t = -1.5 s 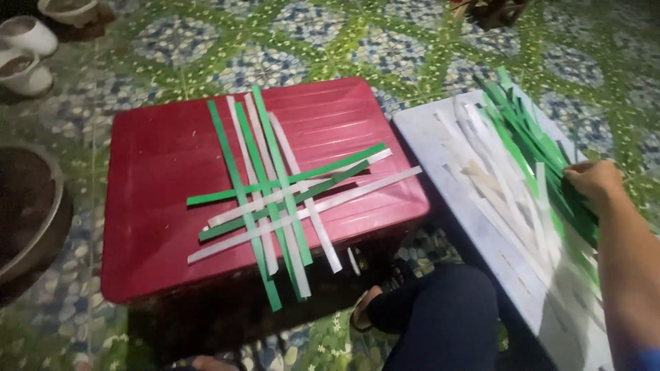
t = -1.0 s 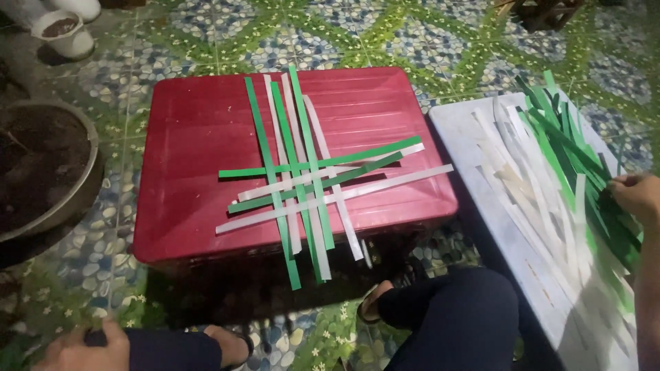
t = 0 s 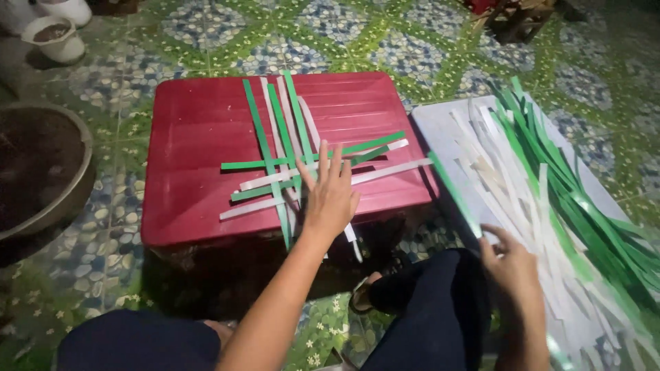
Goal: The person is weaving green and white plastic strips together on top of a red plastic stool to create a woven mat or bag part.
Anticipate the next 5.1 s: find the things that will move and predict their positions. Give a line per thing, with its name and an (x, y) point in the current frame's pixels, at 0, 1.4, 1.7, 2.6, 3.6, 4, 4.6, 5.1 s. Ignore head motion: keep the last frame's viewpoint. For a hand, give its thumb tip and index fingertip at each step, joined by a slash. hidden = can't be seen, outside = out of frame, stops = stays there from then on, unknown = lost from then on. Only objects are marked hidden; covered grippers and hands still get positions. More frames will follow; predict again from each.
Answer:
long green plastic strip: (480, 235) (388, 245) (392, 236) (384, 239) stops
left hand: (358, 190)/(348, 165) (358, 179)/(345, 162) (358, 178)/(348, 160) (356, 180)/(353, 165) (350, 182)/(353, 164) (349, 182)/(352, 164) (350, 182)/(348, 169) (354, 185)/(353, 183)
right hand: (483, 240)/(481, 227) (386, 251)/(388, 234) (389, 239)/(389, 219) (380, 251)/(382, 226) (383, 144)/(390, 131) (389, 124)/(396, 114) (361, 138)/(367, 136) (336, 146)/(340, 139)

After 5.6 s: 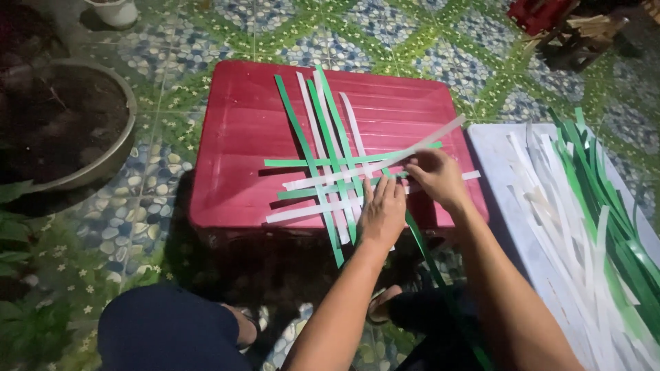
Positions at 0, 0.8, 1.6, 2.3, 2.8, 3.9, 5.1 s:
long green plastic strip: (429, 260) (424, 249) (428, 246) (411, 228) (399, 208) (384, 185) (361, 169)
woven lattice of green and white strips: (338, 181) (338, 181) (331, 182) (330, 184) (330, 178) (325, 177) (324, 179)
left hand: (401, 194)/(400, 188) (396, 196)/(395, 177) (409, 189)/(375, 159) (405, 184)/(376, 165) (371, 123)/(341, 102) (347, 169)/(342, 148) (342, 160)/(334, 156)
right hand: (402, 167)/(410, 157) (425, 257)/(423, 253) (428, 255)/(429, 250) (403, 228)/(406, 228) (399, 214)/(401, 203) (406, 230)/(409, 216) (378, 201)/(380, 191)

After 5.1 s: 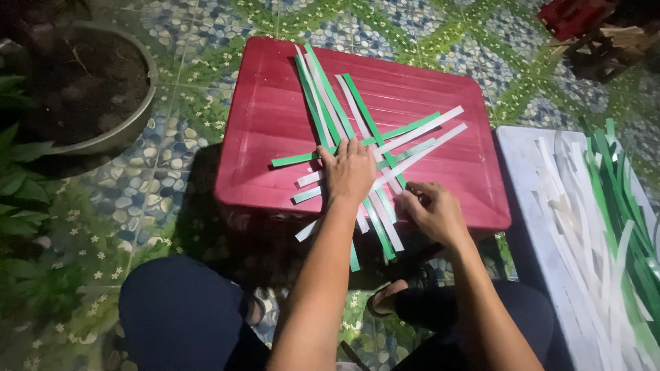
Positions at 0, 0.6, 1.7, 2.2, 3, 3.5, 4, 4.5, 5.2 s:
left hand: (371, 150)/(361, 145) (369, 151)/(359, 150) (368, 152)/(358, 145) (367, 152)/(357, 145) (379, 155)/(382, 136) stops
right hand: (405, 195)/(406, 185) (394, 195)/(398, 178) (401, 181)/(397, 162) (400, 179)/(396, 159) (401, 179)/(395, 160) (399, 174)/(394, 162) (395, 178)/(391, 164) (386, 174)/(391, 161) (383, 171)/(391, 162)

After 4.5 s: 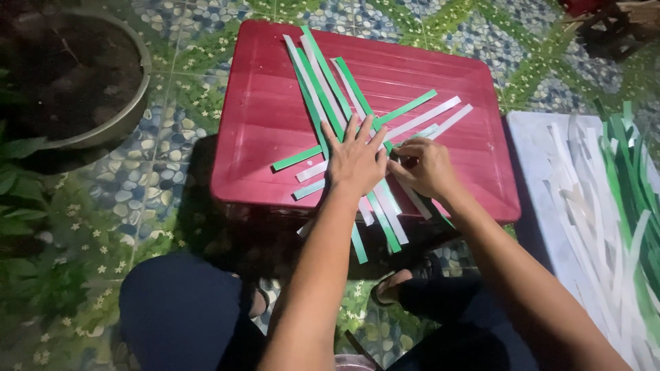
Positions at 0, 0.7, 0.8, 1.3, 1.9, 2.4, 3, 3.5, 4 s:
left hand: (385, 150)/(387, 128) (384, 150)/(387, 129) (384, 150)/(387, 129) (378, 148)/(384, 128) (389, 141)/(376, 145) (363, 122)/(351, 97) (310, 208)/(290, 119) (308, 189)/(306, 132) (303, 166)/(303, 138)
right hand: (390, 165)/(395, 152) (387, 162)/(395, 152) (387, 162)/(395, 151) (398, 140)/(387, 128) (396, 141)/(389, 140) (391, 141)/(382, 127) (390, 143)/(385, 125) stops

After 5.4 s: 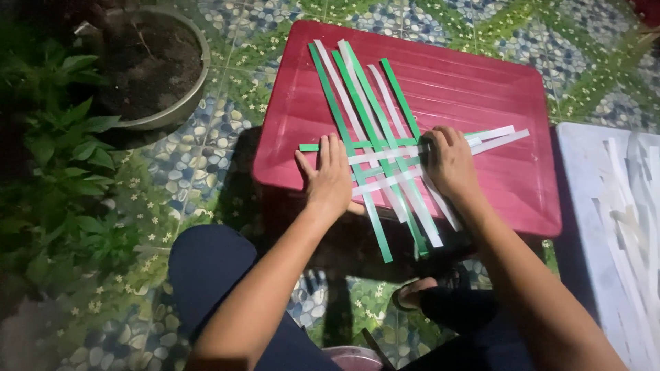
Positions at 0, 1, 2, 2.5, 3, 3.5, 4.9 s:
left hand: (340, 182)/(343, 142) (359, 206)/(342, 148) (351, 202)/(341, 146) (357, 214)/(345, 150) (354, 214)/(342, 150) (353, 213)/(344, 154) (353, 215)/(349, 162)
right hand: (429, 149)/(424, 138) (362, 168)/(359, 145) (351, 168)/(356, 148) (363, 162)/(355, 150) (364, 161)/(360, 144) (362, 157)/(360, 145) (362, 157)/(365, 153)

